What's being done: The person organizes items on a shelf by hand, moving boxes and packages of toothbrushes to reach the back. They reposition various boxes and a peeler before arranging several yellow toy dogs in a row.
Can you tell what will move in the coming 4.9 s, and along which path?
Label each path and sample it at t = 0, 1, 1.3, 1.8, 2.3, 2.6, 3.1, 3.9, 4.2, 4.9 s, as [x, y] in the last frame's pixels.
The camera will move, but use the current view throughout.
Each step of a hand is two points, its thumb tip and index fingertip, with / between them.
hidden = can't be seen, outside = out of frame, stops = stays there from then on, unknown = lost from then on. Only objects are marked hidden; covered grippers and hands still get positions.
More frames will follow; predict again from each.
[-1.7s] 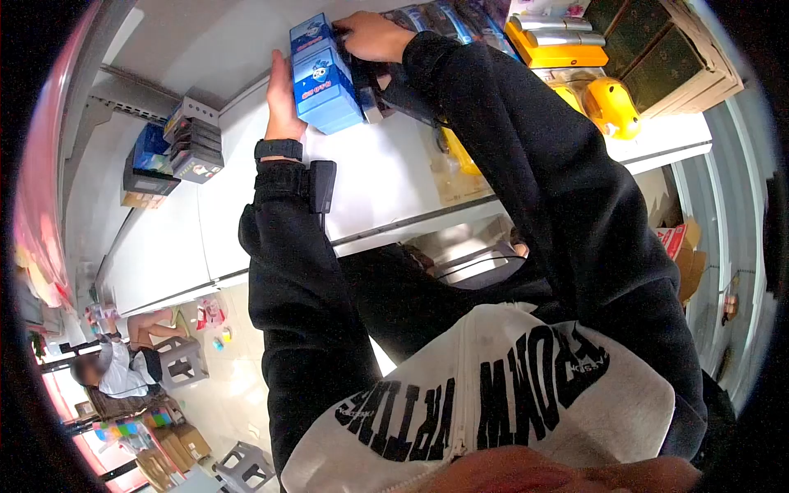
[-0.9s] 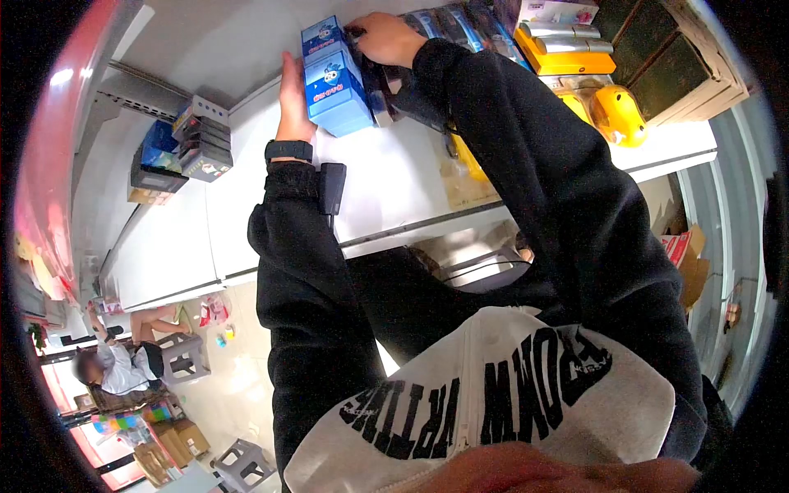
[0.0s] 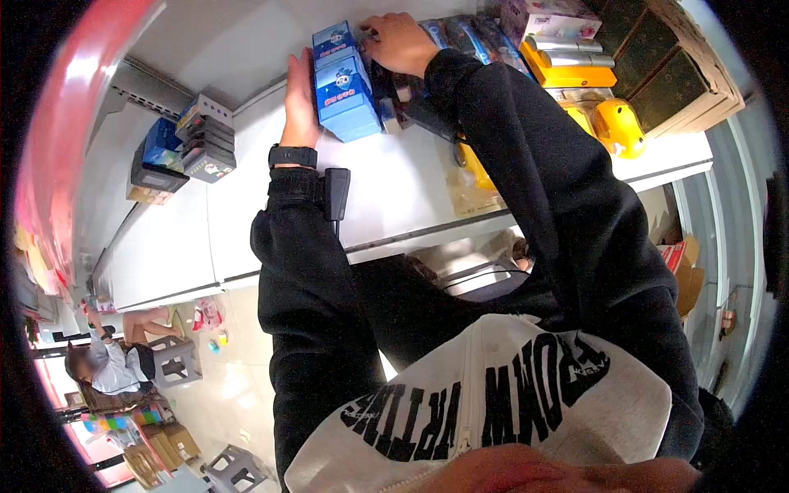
left hand: [283, 58]/[318, 48] [298, 55]/[333, 48] [306, 57]/[344, 56] [313, 56]/[340, 55] [324, 59]/[337, 55] [314, 54]/[340, 55] [301, 53]/[335, 50] [288, 55]/[317, 42] [277, 62]/[298, 46] [206, 123]/[182, 139]
right hand: [367, 43]/[366, 29] [368, 57]/[366, 28] [362, 54]/[366, 28] [360, 51]/[364, 31] [361, 54]/[369, 31] [361, 55]/[367, 32] [363, 52]/[369, 27] [360, 44]/[351, 22] [364, 43]/[354, 20] [363, 43]/[358, 25]

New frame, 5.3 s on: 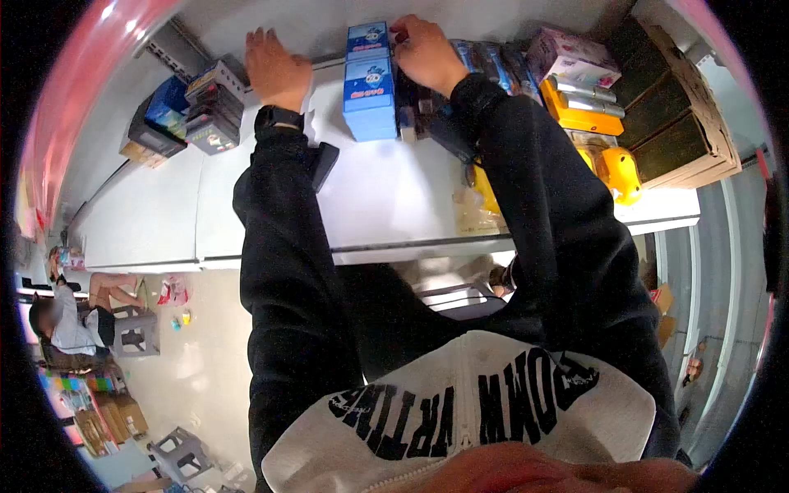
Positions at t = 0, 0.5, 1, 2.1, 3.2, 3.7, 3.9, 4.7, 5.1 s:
pair of yellow, blue and white boxes: [216, 79] [221, 69] [231, 62] [306, 39] [323, 46] [327, 46] [336, 43] stops
left hand: [293, 55]/[273, 33] [254, 67]/[224, 54] [267, 64]/[255, 52] [310, 50]/[277, 33] [336, 73]/[309, 56] [330, 75]/[313, 55] [286, 77]/[271, 45] [222, 102]/[189, 102] [224, 86]/[206, 77]
right hand: [397, 45]/[396, 29] [400, 50]/[396, 28] [397, 49]/[396, 32] [396, 54]/[397, 33] [397, 70]/[402, 57] [401, 67]/[401, 54] [402, 63]/[401, 48] [393, 68]/[401, 44] [394, 68]/[401, 42]

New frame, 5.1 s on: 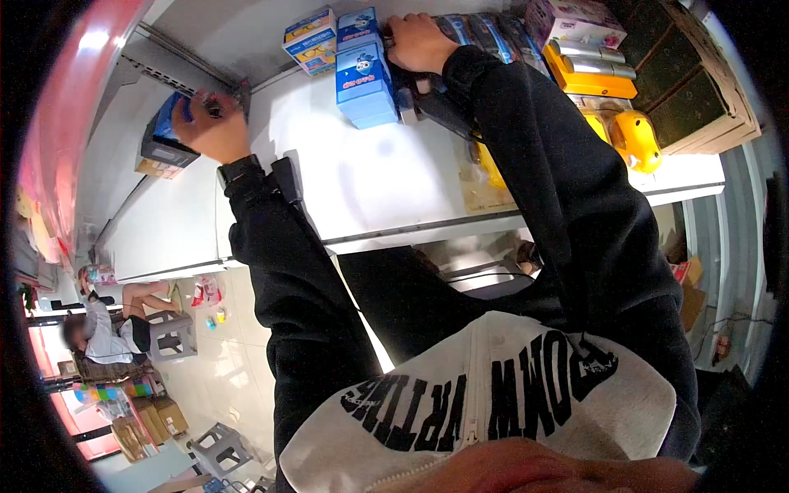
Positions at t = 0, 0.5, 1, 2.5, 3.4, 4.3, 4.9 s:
gray peeler box: [227, 95] [227, 95] [233, 102] [312, 65] stops
left hand: [222, 95]/[202, 90] [281, 81]/[263, 71] [292, 80]/[261, 80] [329, 76]/[278, 52] [339, 74]/[301, 71] [331, 81]/[300, 69] [230, 107]/[188, 131]

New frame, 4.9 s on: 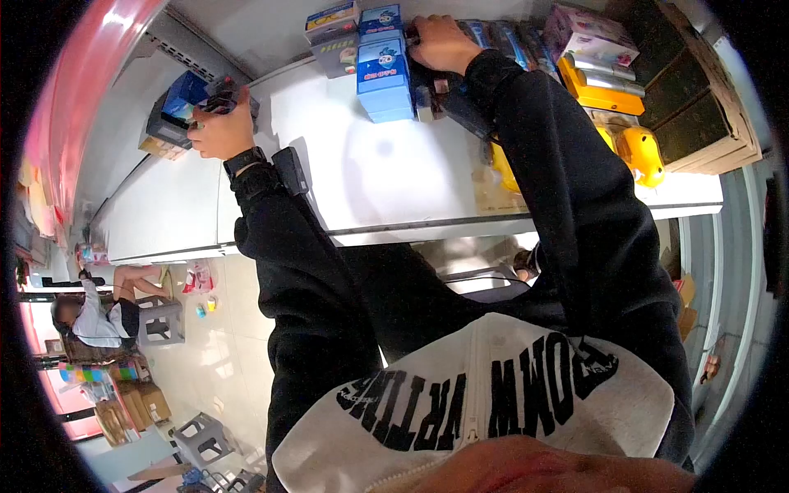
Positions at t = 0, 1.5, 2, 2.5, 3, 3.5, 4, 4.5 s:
gray peeler box: [231, 92] [227, 91] [228, 90] [230, 91] [232, 95] [244, 98] [322, 62] [322, 70]
left hand: [243, 90]/[198, 110] [237, 93]/[198, 99] [232, 88]/[218, 88] [231, 87]/[219, 88] [236, 87]/[224, 96] [237, 84]/[233, 90] [332, 49]/[320, 62] [340, 85]/[287, 47]

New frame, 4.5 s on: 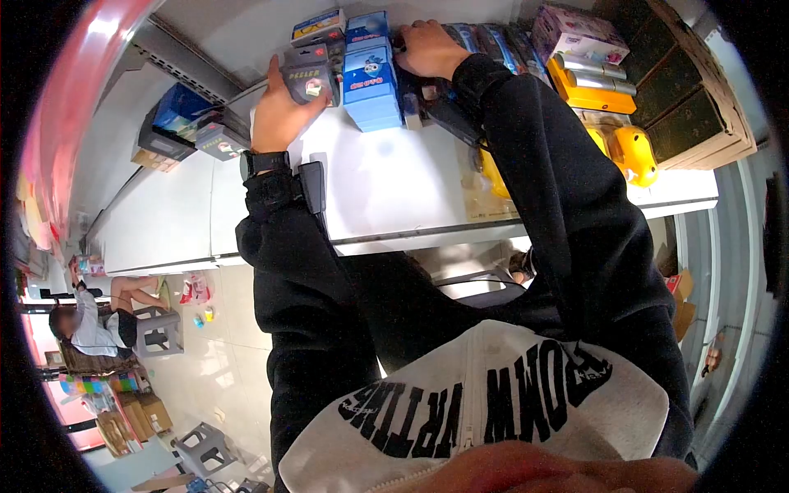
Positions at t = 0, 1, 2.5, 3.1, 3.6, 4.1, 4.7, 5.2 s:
bunch of gray peeler boxes: [222, 138] [222, 138] [222, 138] [233, 130] [281, 123] [300, 108] [304, 89] [304, 88]
left hand: [327, 94]/[274, 58] [333, 87]/[290, 57] [221, 95]/[190, 103] [234, 110]/[209, 110] [297, 118]/[267, 90] [317, 101]/[282, 78] [338, 83]/[279, 71] [340, 84]/[278, 73]

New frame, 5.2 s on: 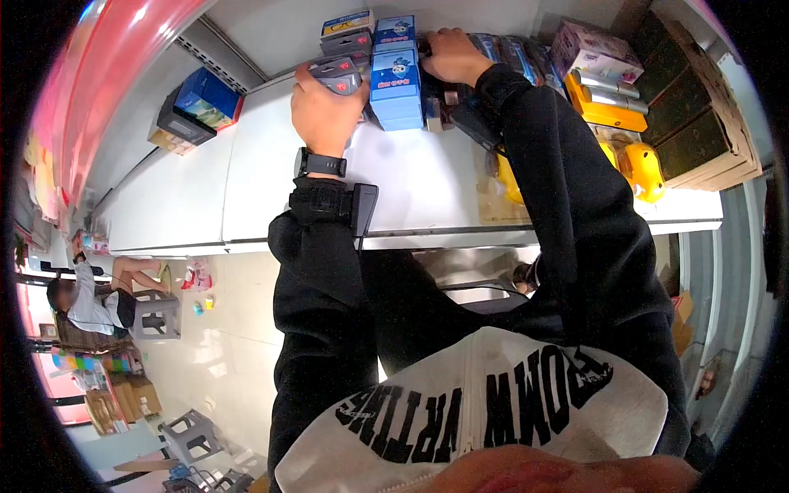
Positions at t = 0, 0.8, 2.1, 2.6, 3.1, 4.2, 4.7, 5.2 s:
left hand: [366, 82]/[306, 66] [370, 79]/[312, 67] [347, 101]/[316, 70] [353, 99]/[318, 64] [351, 97]/[310, 72] [352, 121]/[294, 65] [363, 116]/[308, 64] [341, 98]/[312, 63]

